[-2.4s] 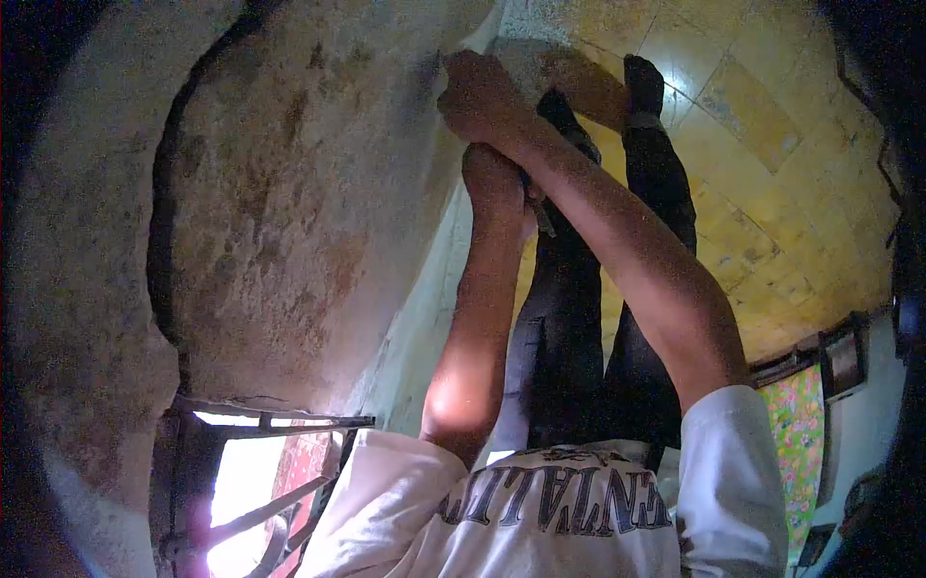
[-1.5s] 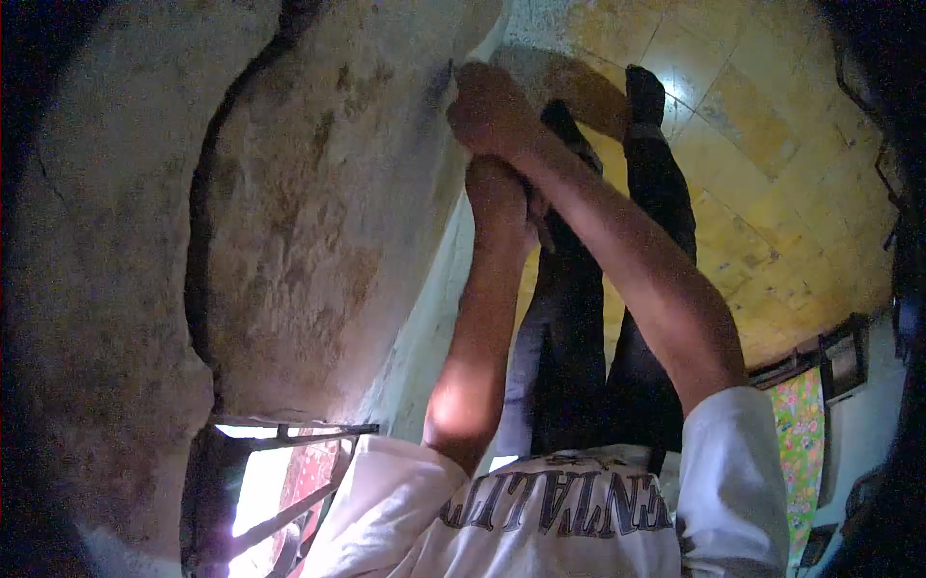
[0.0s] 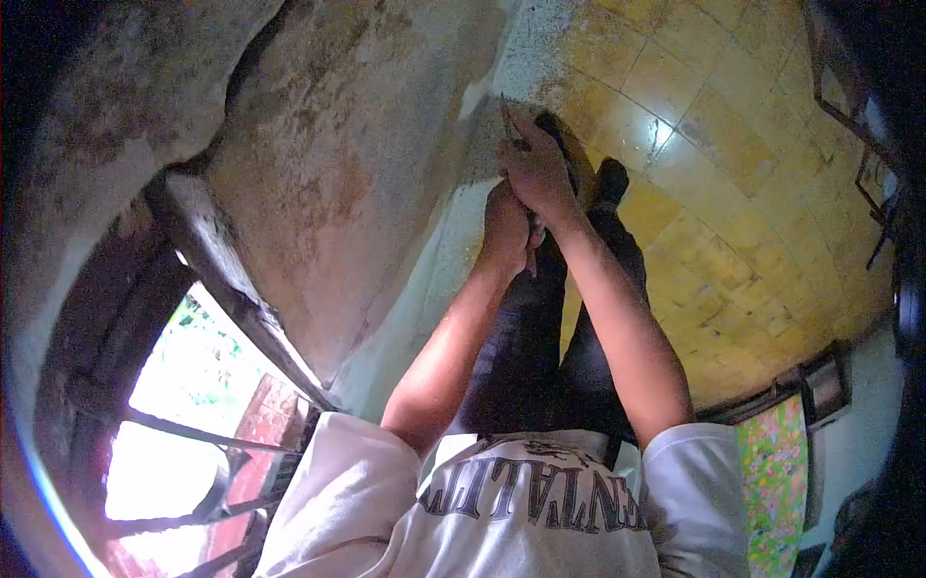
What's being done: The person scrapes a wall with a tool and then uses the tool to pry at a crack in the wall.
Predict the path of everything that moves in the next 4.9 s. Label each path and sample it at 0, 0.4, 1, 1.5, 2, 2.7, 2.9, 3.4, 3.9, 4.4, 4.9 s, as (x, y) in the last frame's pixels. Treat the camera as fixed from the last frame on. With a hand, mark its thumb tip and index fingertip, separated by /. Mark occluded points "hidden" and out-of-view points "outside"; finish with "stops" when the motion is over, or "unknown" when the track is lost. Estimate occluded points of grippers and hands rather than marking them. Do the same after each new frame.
metal scraper with dark handle: (509, 127) (531, 194) (498, 264) (427, 253) (425, 221) (427, 203) (429, 197) (425, 205) (426, 199) stops
narrow-bladed tool with dark handle: (531, 254) (557, 314) (535, 354) (463, 329) (443, 299) (454, 288) (456, 284) (454, 290) (458, 288) (458, 283) (465, 281)
left hand: (513, 170)/(538, 193) (545, 253)/(561, 264) (520, 307)/(532, 317) (438, 287)/(453, 299) (428, 259)/(441, 270) (437, 240)/(452, 252) (436, 235)/(453, 245) (434, 240)/(451, 252) (438, 238)/(453, 253) stops
right hand: (498, 145)/(511, 111) (521, 219)/(531, 172) (496, 293)/(494, 249) (426, 268)/(423, 243) (422, 236)/(419, 213) (427, 217)/(423, 196) (426, 213)/(424, 192) (425, 214)/(423, 192) (429, 207)/(422, 188) (427, 207)/(424, 184) (422, 207)/(422, 193)

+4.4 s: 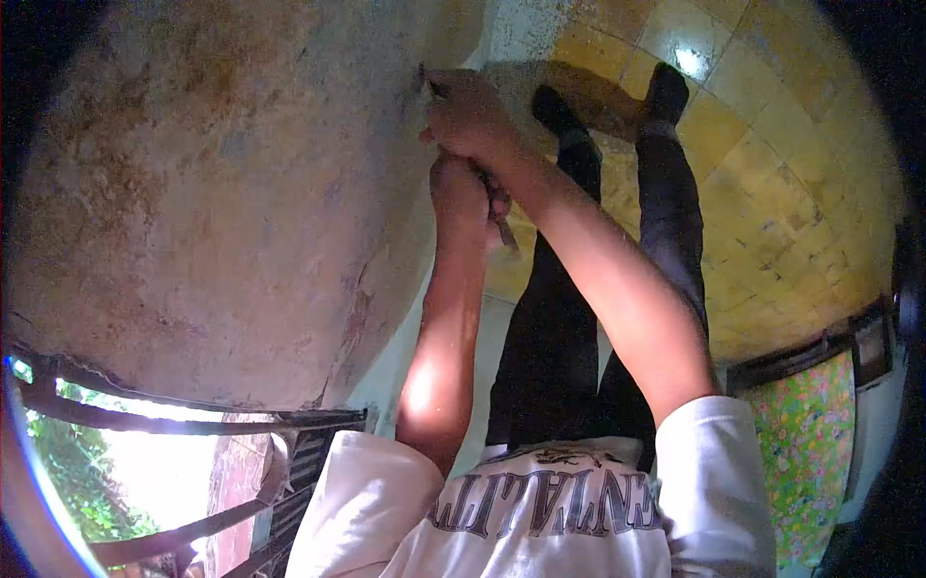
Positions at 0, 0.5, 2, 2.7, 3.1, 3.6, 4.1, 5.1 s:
metal scraper with dark handle: (433, 87) (428, 92) (424, 85) (430, 72) (428, 72) (430, 73) (439, 77) (438, 105)
narrow-bladed tool with dark handle: (501, 220) (513, 215) (492, 217) (493, 200) (493, 211) (497, 200) (483, 198) (491, 219)
left hand: (457, 142)/(482, 164) (459, 138)/(493, 165) (458, 139)/(484, 161) (454, 124)/(480, 149) (453, 131)/(482, 156) (458, 124)/(487, 146) (454, 124)/(475, 144) (454, 152)/(484, 173)
right hand: (434, 105)/(425, 75) (428, 111)/(426, 93) (423, 125)/(429, 92) (425, 112)/(427, 86) (429, 103)/(428, 81) (432, 104)/(432, 87) (428, 100)/(428, 66) (435, 116)/(431, 118)

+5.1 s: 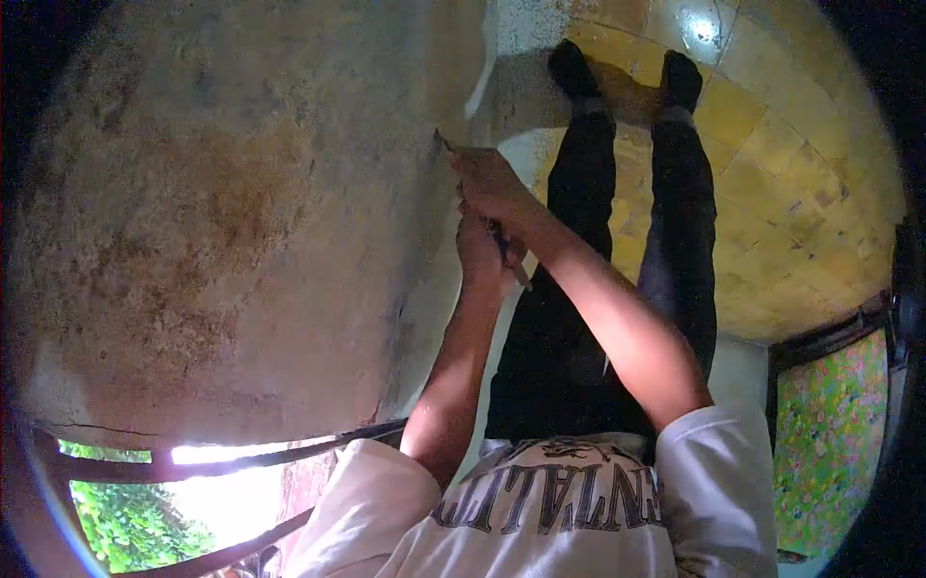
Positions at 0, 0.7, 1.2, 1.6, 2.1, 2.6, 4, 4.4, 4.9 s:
metal scraper with dark handle: (449, 147) (452, 138) (460, 160) (471, 149) (479, 177) (472, 179) (470, 171) (472, 161) (468, 171)
narrow-bladed tool with dark handle: (508, 256) (513, 239) (506, 250) (471, 256) hidden hidden hidden hidden hidden
left hand: (468, 197)/(498, 214) (464, 184)/(498, 198) (465, 198)/(494, 205) (462, 203)/(486, 211) (462, 160)/(482, 162) (455, 152)/(469, 162) (457, 145)/(466, 154) (457, 140)/(468, 142) (467, 142)/(473, 151)
right hand: (447, 161)/(444, 159) (465, 182)/(453, 155) (455, 185)/(456, 144) (474, 180)/(463, 138) (488, 206)/(476, 160) (473, 200)/(462, 169) (470, 197)/(464, 158) (463, 183)/(465, 157) (458, 181)/(462, 166)

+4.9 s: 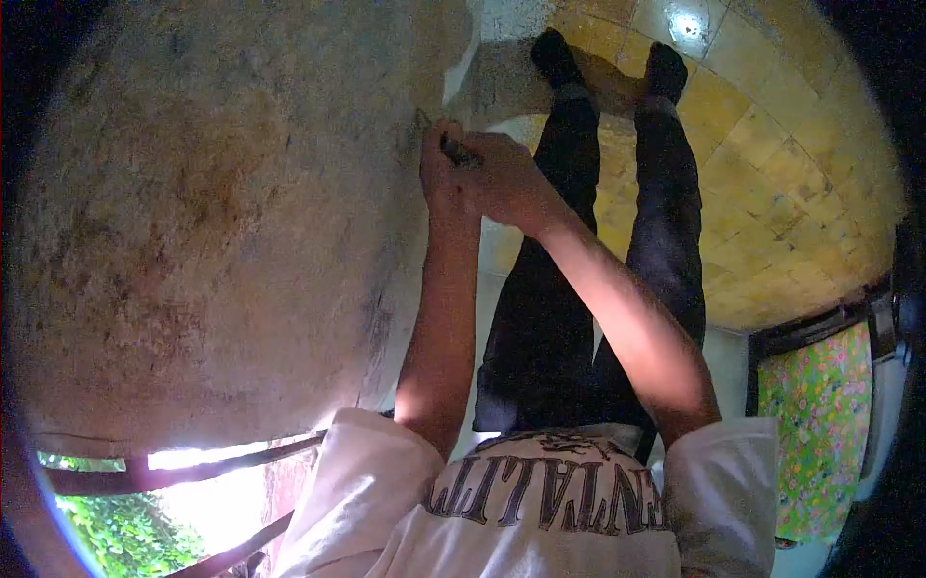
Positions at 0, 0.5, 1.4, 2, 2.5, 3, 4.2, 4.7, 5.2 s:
left hand: (453, 120)/(458, 130) (441, 121)/(451, 130) (439, 121)/(447, 130) (432, 132)/(445, 135) (441, 119)/(449, 129) stops

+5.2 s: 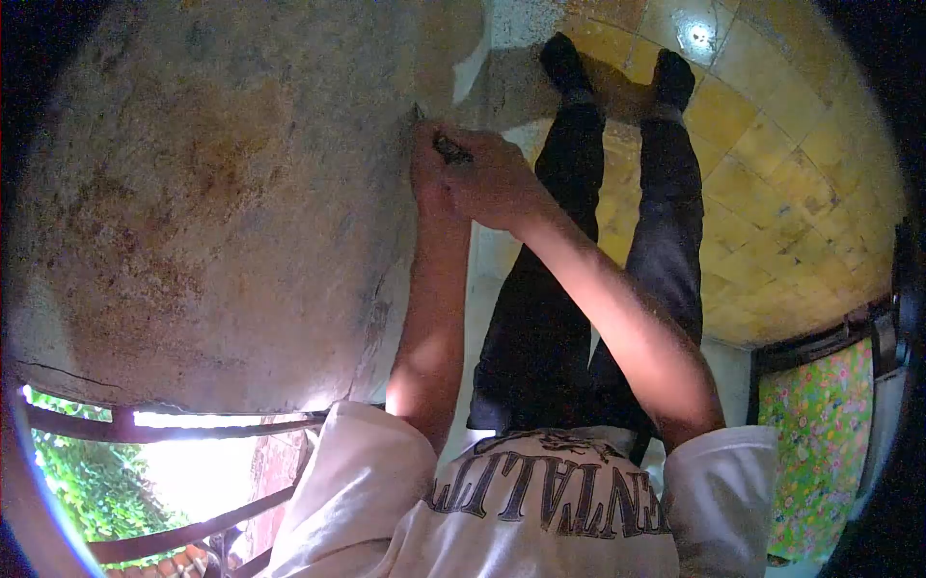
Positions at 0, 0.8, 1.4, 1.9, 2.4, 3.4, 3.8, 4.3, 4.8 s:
right hand: (439, 159)/(441, 139) (436, 154)/(440, 145) (449, 155)/(446, 142) (431, 155)/(431, 138) (439, 152)/(443, 140) (440, 160)/(437, 140) (431, 158)/(430, 137) (418, 158)/(426, 143) (422, 160)/(428, 137)

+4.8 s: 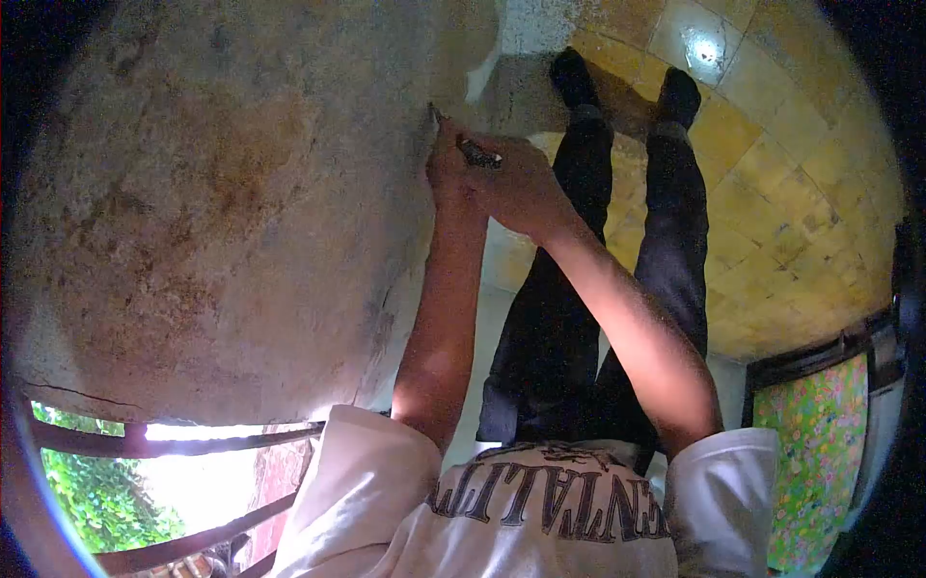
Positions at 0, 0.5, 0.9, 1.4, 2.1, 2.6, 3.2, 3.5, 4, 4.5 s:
metal scraper with dark handle: (470, 149) (465, 157) (472, 149) (479, 162) (470, 161) (471, 153) (472, 172) (470, 170) (468, 162) (463, 163)
left hand: (453, 125)/(459, 141) (452, 126)/(460, 141) (460, 125)/(466, 137) (462, 133)/(470, 146) (465, 136)/(468, 151) (456, 130)/(461, 139) (449, 136)/(460, 140) (442, 144)/(462, 149) (445, 143)/(464, 142) (439, 140)/(456, 135)
right hand: (455, 172)/(459, 149) (464, 170)/(460, 150) (469, 163)/(466, 145) (473, 178)/(473, 151) (466, 176)/(466, 150) (464, 166)/(464, 147) (481, 197)/(472, 160) (474, 192)/(468, 151) (467, 195)/(458, 155) (459, 187)/(459, 163)

